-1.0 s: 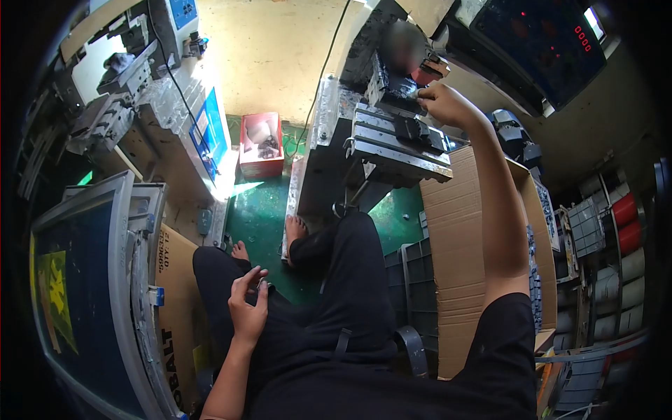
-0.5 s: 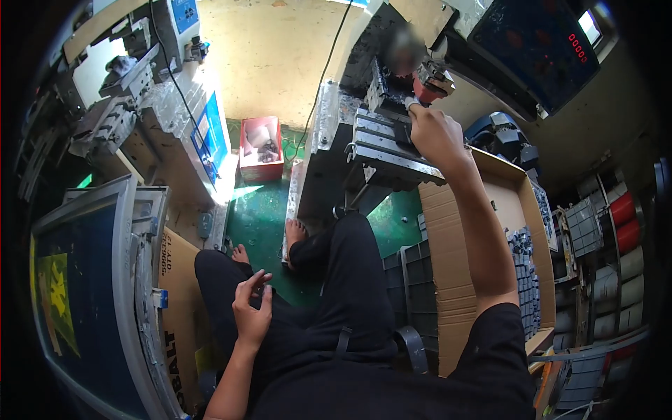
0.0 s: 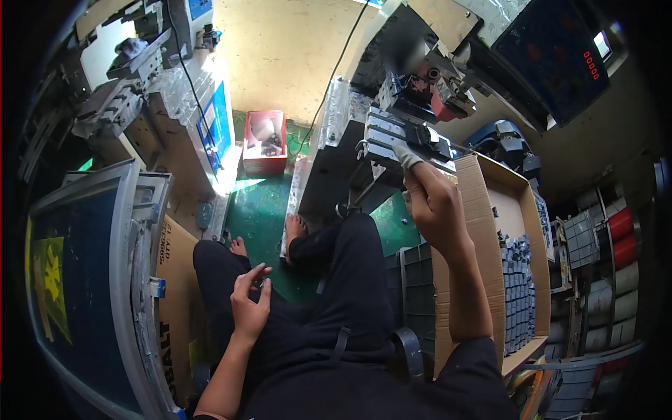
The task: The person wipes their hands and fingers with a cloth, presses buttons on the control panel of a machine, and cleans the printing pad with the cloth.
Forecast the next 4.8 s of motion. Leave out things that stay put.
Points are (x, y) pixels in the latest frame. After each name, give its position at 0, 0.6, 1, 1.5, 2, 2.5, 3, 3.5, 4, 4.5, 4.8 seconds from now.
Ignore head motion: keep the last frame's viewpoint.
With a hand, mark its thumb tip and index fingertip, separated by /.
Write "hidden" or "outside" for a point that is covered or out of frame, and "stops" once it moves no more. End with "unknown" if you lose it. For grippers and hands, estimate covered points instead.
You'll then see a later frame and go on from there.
ink-stained white cloth: (406, 159) (422, 166) (424, 168) (430, 160) (424, 99) (418, 103) (415, 103) (433, 188) (432, 201) (438, 197) (449, 125)
right hand: (411, 173)/(404, 153) (423, 186)/(416, 166) (424, 186)/(419, 167) (430, 175)/(426, 155) (429, 106)/(424, 104) (418, 108)/(415, 108) (416, 115)/(416, 113) (446, 182)/(431, 164) (447, 194)/(431, 185) (451, 192)/(436, 178) (447, 131)/(441, 120)

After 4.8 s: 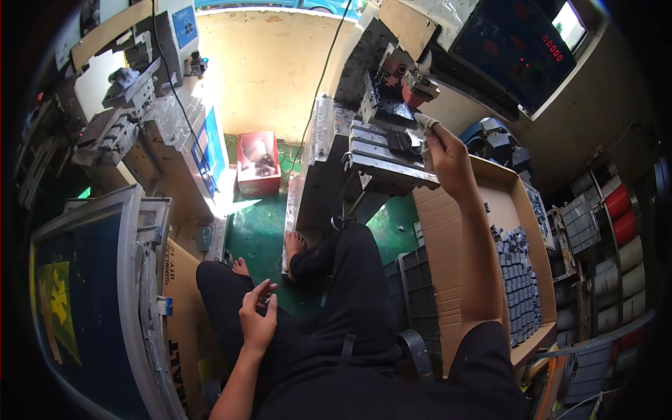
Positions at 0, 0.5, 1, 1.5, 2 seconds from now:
ink-stained white cloth: (426, 128) (400, 107) (394, 109) (367, 195) (399, 229)
right hand: (425, 134)/(418, 124) (407, 113)/(401, 109) (399, 119)/(396, 118) (376, 218)/(357, 186) (403, 232)/(404, 241)

